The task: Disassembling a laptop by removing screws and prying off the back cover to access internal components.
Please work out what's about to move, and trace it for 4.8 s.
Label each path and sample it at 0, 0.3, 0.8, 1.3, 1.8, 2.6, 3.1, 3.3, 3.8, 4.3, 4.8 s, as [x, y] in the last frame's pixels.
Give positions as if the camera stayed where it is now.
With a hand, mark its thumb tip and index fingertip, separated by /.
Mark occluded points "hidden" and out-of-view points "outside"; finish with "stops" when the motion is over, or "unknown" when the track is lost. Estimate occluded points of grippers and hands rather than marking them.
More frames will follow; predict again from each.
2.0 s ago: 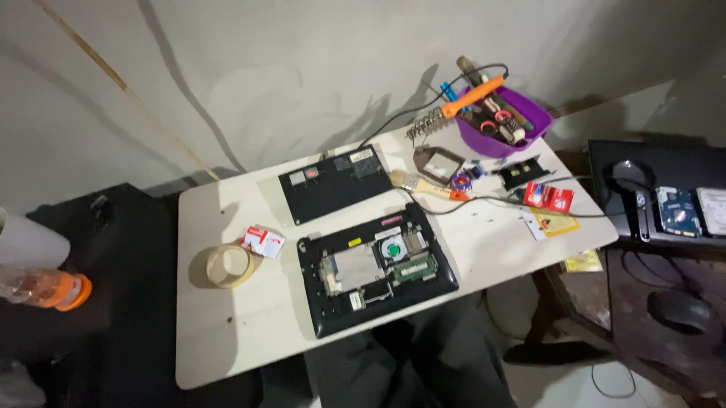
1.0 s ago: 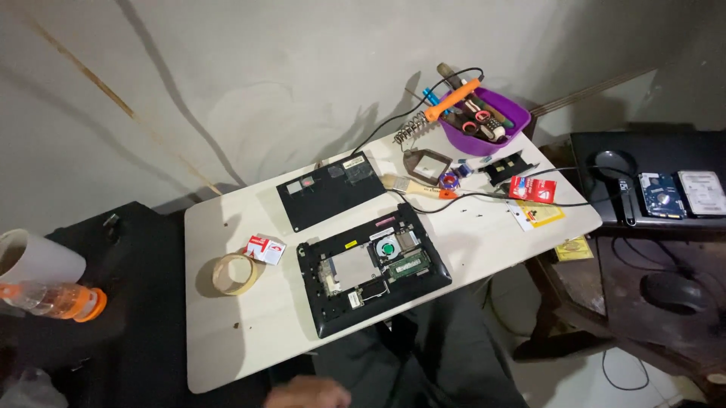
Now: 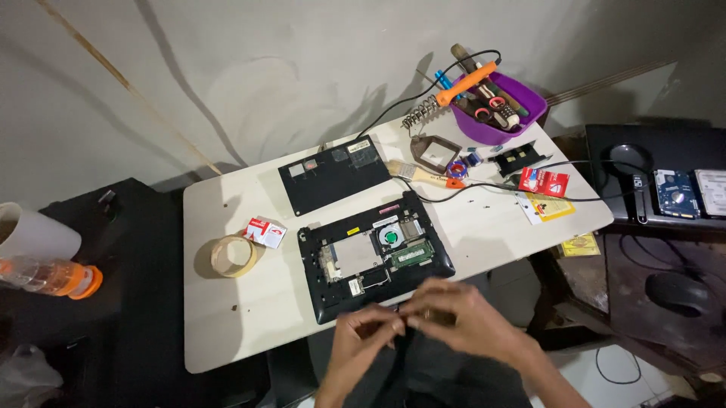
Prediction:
small screwdriver: [413, 314] [402, 219] [400, 216] [394, 219] [390, 217] [392, 209] [388, 210] [390, 205] [402, 212] [388, 227] [382, 229]
left hand: [401, 321]/[405, 325] [377, 245]/[382, 244] [366, 235]/[379, 239] [363, 236]/[375, 233] [364, 236]/[376, 239] [382, 242]/[387, 239] [384, 243]/[388, 238] [383, 243]/[389, 236] [336, 234]/[342, 226] [347, 250]/[354, 238] [360, 257]/[365, 246]
right hand: [413, 318]/[399, 307] [421, 200]/[407, 224] [410, 195]/[396, 209] [407, 197]/[393, 206] [393, 200]/[387, 207] [378, 216]/[379, 198] [377, 223]/[376, 199] [378, 219]/[376, 193] [390, 226]/[386, 201] [381, 239]/[373, 217] [377, 244]/[370, 221]

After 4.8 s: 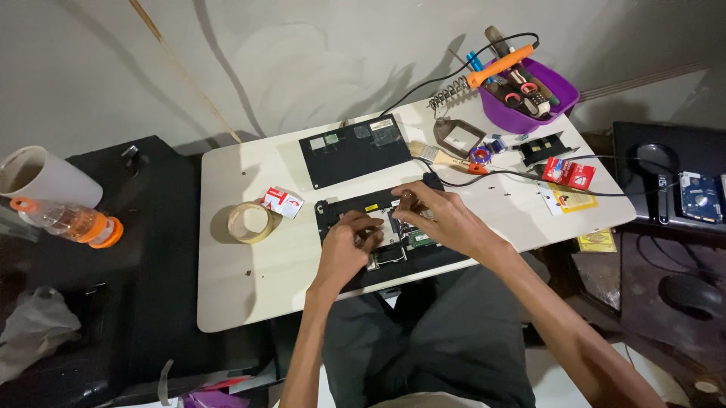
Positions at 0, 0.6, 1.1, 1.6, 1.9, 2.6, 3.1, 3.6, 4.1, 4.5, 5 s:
small screwdriver: [405, 204] [400, 208] [403, 207] [398, 208] [401, 211] [395, 217] [402, 208] [393, 214] [394, 212] stops
left hand: [377, 233]/[383, 222] [389, 236]/[396, 228] [394, 232]/[404, 223] [397, 233]/[404, 225] [400, 233]/[404, 226] [401, 239]/[400, 234] [401, 236]/[399, 227] [401, 236]/[400, 232] [400, 234]/[402, 230] [396, 232]/[396, 225] [398, 229]/[397, 221]
right hand: [398, 218]/[393, 195] [392, 222]/[390, 200] [391, 222]/[394, 198] [396, 218]/[382, 193] [391, 219]/[384, 200] [389, 220]/[378, 202] [393, 216]/[395, 204] [394, 227]/[393, 201] [388, 225]/[402, 206] stops

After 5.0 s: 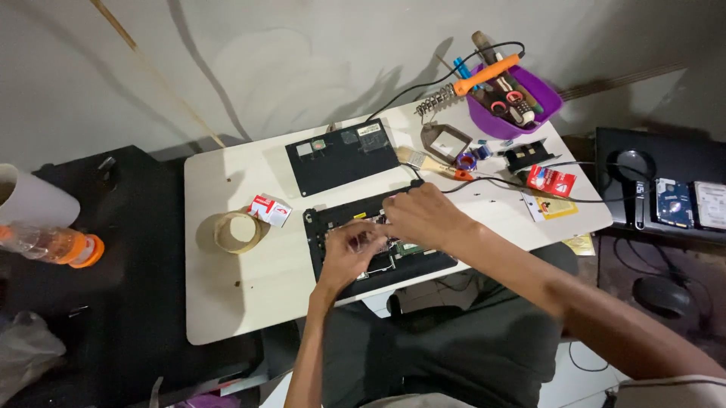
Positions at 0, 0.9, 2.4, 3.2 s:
left hand: [386, 240]/[385, 232] [393, 240]/[387, 239] [391, 238]/[388, 235] [344, 258]/[324, 238]
right hand: [398, 226]/[393, 212] [393, 237]/[382, 226] [387, 231]/[368, 229] [406, 230]/[399, 231]

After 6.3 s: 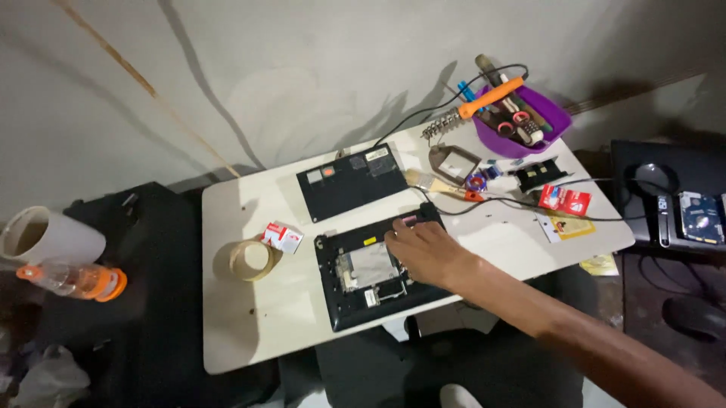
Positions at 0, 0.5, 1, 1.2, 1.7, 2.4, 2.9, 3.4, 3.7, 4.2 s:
right hand: [408, 264]/[391, 240] [403, 259]/[390, 247] [411, 257]/[398, 252] [410, 254]/[405, 259] [410, 260]/[392, 253] [412, 271]/[384, 254] [402, 259]/[390, 243] [381, 258]/[384, 241] [397, 264]/[393, 251] [412, 256]/[410, 251]

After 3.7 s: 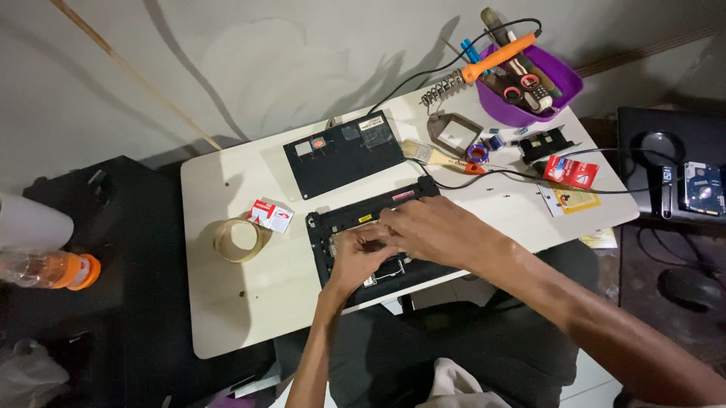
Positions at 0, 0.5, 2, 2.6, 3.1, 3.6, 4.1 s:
left hand: [406, 240]/[402, 245] [397, 240]/[395, 218] [388, 249]/[388, 245] stops
right hand: [397, 242]/[394, 228] [413, 233]/[411, 228] [401, 242]/[391, 233] [410, 235]/[414, 236] [408, 241]/[406, 237] [404, 241]/[388, 218] [408, 227]/[413, 239]

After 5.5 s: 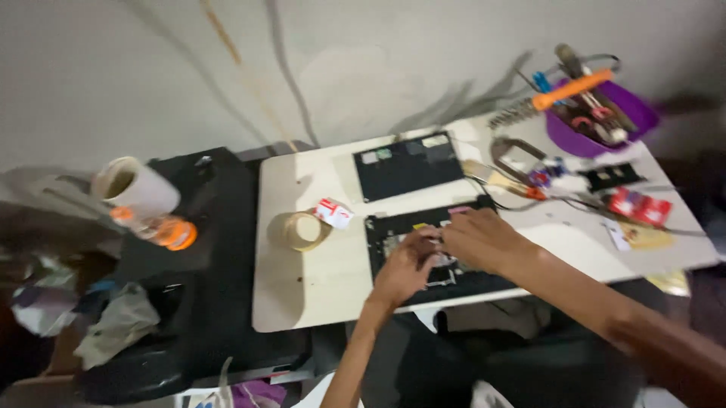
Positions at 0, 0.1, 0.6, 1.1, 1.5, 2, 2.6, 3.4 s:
right hand: [449, 248]/[457, 247] [456, 251]/[454, 244] [452, 255]/[439, 233] [455, 248]/[445, 238] [453, 251]/[444, 240] [447, 248]/[453, 243] [453, 248]/[461, 248] [453, 245]/[451, 245]

